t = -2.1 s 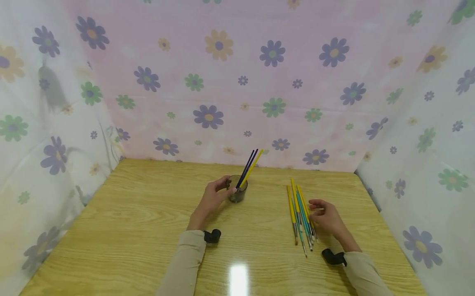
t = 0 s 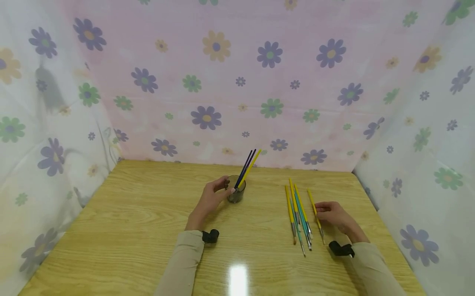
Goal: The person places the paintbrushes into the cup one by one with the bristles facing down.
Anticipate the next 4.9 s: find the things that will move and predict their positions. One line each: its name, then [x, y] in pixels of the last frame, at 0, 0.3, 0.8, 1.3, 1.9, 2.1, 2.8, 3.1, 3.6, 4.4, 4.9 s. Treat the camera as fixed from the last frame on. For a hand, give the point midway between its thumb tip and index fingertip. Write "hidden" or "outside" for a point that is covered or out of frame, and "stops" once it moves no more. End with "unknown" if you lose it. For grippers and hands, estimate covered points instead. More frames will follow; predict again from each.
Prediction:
thin yellow paintbrush: [316, 216] [318, 213] [320, 210] [318, 202] [304, 203] [298, 202] [283, 186] [275, 179] [266, 173] [253, 171] [250, 172]
right hand: [311, 211] [313, 208] [314, 205] [312, 201] [297, 201] [291, 201] [276, 185] [267, 179] [258, 173] [247, 171] [244, 173]

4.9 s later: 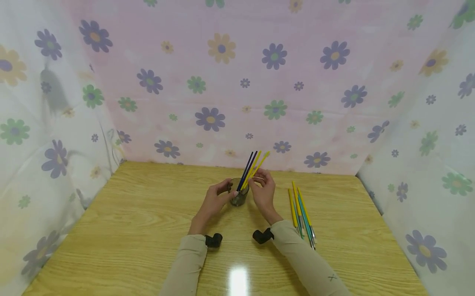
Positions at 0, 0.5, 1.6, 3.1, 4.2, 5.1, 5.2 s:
thick yellow paintbrush: [306, 213] [306, 213] [306, 213] [306, 213] [313, 213] [319, 215] [319, 215]
right hand: [247, 175] [245, 177] [278, 181] [307, 210] [306, 212] [314, 209] [315, 211]

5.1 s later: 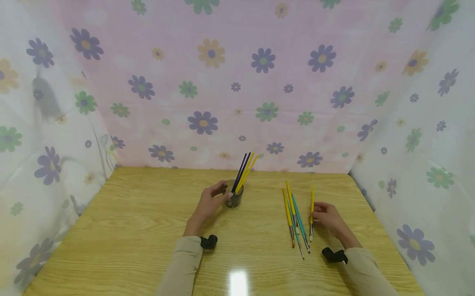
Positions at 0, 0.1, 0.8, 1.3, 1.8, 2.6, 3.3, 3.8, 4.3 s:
thick yellow paintbrush: [312, 214] [312, 214] [305, 208] [295, 203] [281, 197] [268, 182] [259, 171] [250, 176] [249, 176]
right hand: [307, 209] [308, 210] [302, 204] [290, 200] [277, 194] [262, 180] [252, 172] [245, 176] [243, 177]

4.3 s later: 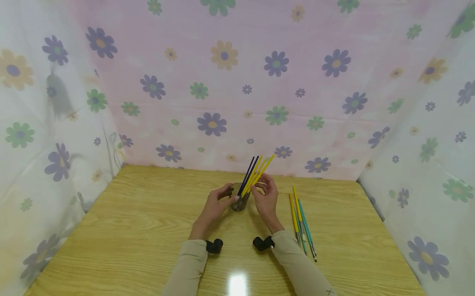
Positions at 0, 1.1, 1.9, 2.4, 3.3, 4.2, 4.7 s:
right hand: [250, 180] [248, 183] [282, 204] [304, 213] [305, 220] stops

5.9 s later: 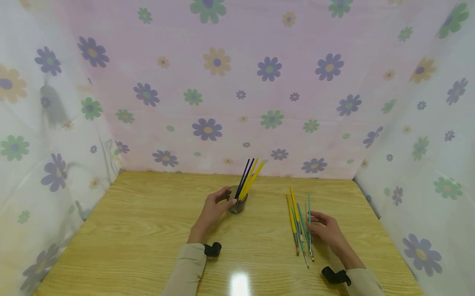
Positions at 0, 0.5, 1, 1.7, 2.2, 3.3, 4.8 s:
teal paintbrush with pale bristles: [310, 222] [301, 224] [283, 221] [274, 200] [269, 183] [255, 181] [250, 187]
right hand: [304, 219] [294, 219] [277, 216] [268, 195] [263, 181] [249, 182] [254, 187]

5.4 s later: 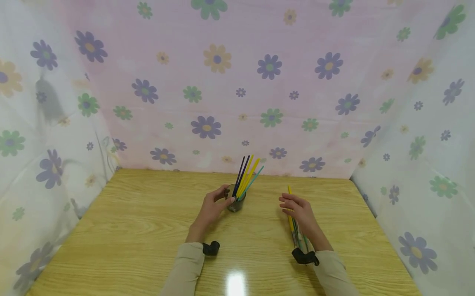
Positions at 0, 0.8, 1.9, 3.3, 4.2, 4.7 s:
teal paintbrush with silver ferrule: [303, 230] [303, 230] [309, 230] [313, 226] [291, 221] [275, 205]
right hand: [279, 197] [303, 223] [302, 224] [306, 218] [285, 212] [270, 199]

